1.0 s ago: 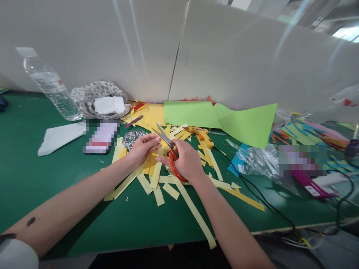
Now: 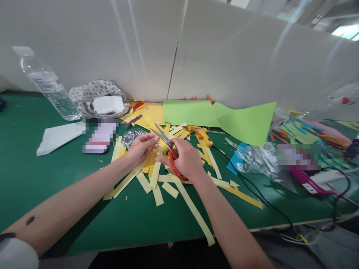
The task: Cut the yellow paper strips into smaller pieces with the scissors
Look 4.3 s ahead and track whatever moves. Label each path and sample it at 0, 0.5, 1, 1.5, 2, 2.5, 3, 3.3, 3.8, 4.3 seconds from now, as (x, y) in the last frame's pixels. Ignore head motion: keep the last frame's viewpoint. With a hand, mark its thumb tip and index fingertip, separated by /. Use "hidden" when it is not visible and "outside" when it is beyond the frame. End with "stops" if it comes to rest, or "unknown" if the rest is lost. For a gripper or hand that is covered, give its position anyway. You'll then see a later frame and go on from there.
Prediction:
left hand: (159, 139)/(156, 138) (159, 139)/(157, 138) (159, 139)/(157, 138) (159, 139)/(157, 138) (158, 139)/(157, 138) (160, 141)/(158, 140) (162, 143)/(160, 143) (162, 143)/(160, 143) (162, 143)/(160, 142) (164, 146)/(161, 145)

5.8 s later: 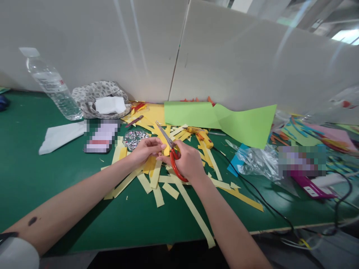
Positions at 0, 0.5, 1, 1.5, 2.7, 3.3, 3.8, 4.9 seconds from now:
red-handled scissors: (172, 147) (172, 147) (172, 147) (172, 147) (182, 142) (175, 146) (173, 147) (172, 147)
left hand: (166, 147)/(162, 146) (167, 149)/(164, 149) (167, 149)/(165, 149) (167, 149)/(165, 150) (166, 143)/(164, 143) (162, 140)/(160, 139) stops
right hand: (160, 157)/(171, 147) (159, 158)/(171, 147) (159, 158)/(171, 147) (159, 157)/(171, 147) (171, 148)/(174, 141) (161, 156)/(172, 142) stops

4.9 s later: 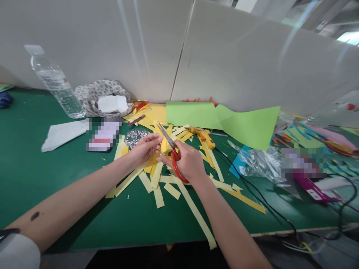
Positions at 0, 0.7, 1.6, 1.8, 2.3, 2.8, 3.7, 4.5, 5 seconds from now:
red-handled scissors: (174, 147) (174, 146) (180, 145) (178, 146) (177, 147) (177, 147) (183, 144) (184, 141) (185, 142)
yellow paper strip: (164, 140) (165, 143) (157, 139) (159, 140) (167, 145) (167, 147) (167, 142) (169, 142) (166, 139)
left hand: (162, 139)/(161, 139) (163, 140)/(162, 140) (157, 134)/(154, 134) (160, 136)/(157, 136) (166, 143)/(166, 144) (167, 147)/(166, 146) (167, 147)/(165, 146) (170, 149)/(168, 149) (168, 145)/(165, 145)
right hand: (161, 157)/(174, 150) (162, 156)/(174, 148) (168, 151)/(178, 143) (166, 155)/(176, 145) (162, 159)/(175, 146) (164, 155)/(175, 145) (169, 150)/(179, 143) (172, 151)/(176, 141) (172, 151)/(177, 141)

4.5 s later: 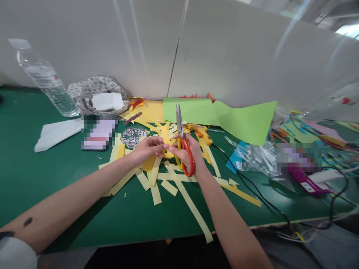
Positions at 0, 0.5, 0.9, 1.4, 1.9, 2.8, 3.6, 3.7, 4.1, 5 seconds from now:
red-handled scissors: (181, 138) (182, 138) (184, 137) (183, 138) (178, 142) (172, 145) stops
yellow paper strip: (166, 139) (163, 136) (166, 131) (164, 132) (153, 128) (148, 127) (150, 126) (151, 126) (149, 126) (148, 127)
left hand: (167, 146)/(165, 146) (165, 142)/(161, 142) (168, 149)/(166, 144) (167, 150)/(165, 146) (162, 138)/(159, 138) (161, 138)/(157, 137) stops
right hand: (169, 148)/(173, 138) (169, 148)/(174, 138) (171, 147)/(176, 137) (170, 145)/(174, 137) (165, 148)/(175, 135) (160, 155)/(170, 142) (160, 154)/(172, 145) stops

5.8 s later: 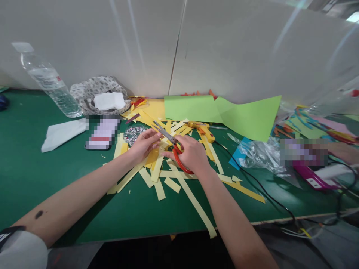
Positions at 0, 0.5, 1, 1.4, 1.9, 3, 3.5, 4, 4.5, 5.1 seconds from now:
red-handled scissors: (174, 143) (175, 143) (174, 143) (174, 143) (178, 141) (182, 137) (183, 138) (177, 141) (173, 143) (173, 143)
yellow paper strip: (152, 125) (150, 123) (149, 125) (151, 124) (151, 125) (158, 129) (164, 131) (163, 130) (159, 127) (157, 127)
left hand: (161, 134)/(159, 135) (159, 133)/(157, 132) (160, 133)/(157, 133) (160, 134)/(157, 133) (161, 133)/(158, 135) (165, 138)/(161, 139) (168, 142)/(166, 142) (166, 137)/(163, 137) (163, 135)/(161, 135) (162, 134)/(158, 134)
right hand: (164, 152)/(174, 144) (163, 153)/(175, 145) (163, 153)/(174, 144) (163, 153)/(174, 144) (165, 149)/(176, 139) (169, 143)/(177, 136) (172, 143)/(176, 136) (171, 145)/(173, 138) (163, 150)/(172, 139) (161, 152)/(173, 142)

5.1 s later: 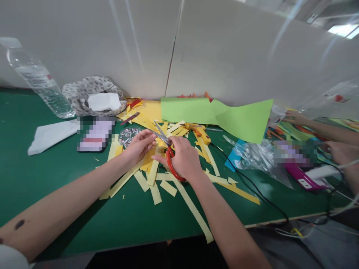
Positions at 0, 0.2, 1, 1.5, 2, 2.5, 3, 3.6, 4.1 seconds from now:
yellow paper strip: (153, 129) (151, 128) (151, 127) (150, 127) (150, 127) (149, 128) (151, 129) (159, 136) (160, 134)
right hand: (157, 154)/(168, 144) (157, 155)/(169, 144) (157, 154)/(169, 145) (157, 154)/(169, 145) (157, 153)/(169, 146) (157, 154)/(169, 146) (158, 151)/(168, 145) (161, 147)/(170, 137) (168, 144)/(168, 141)

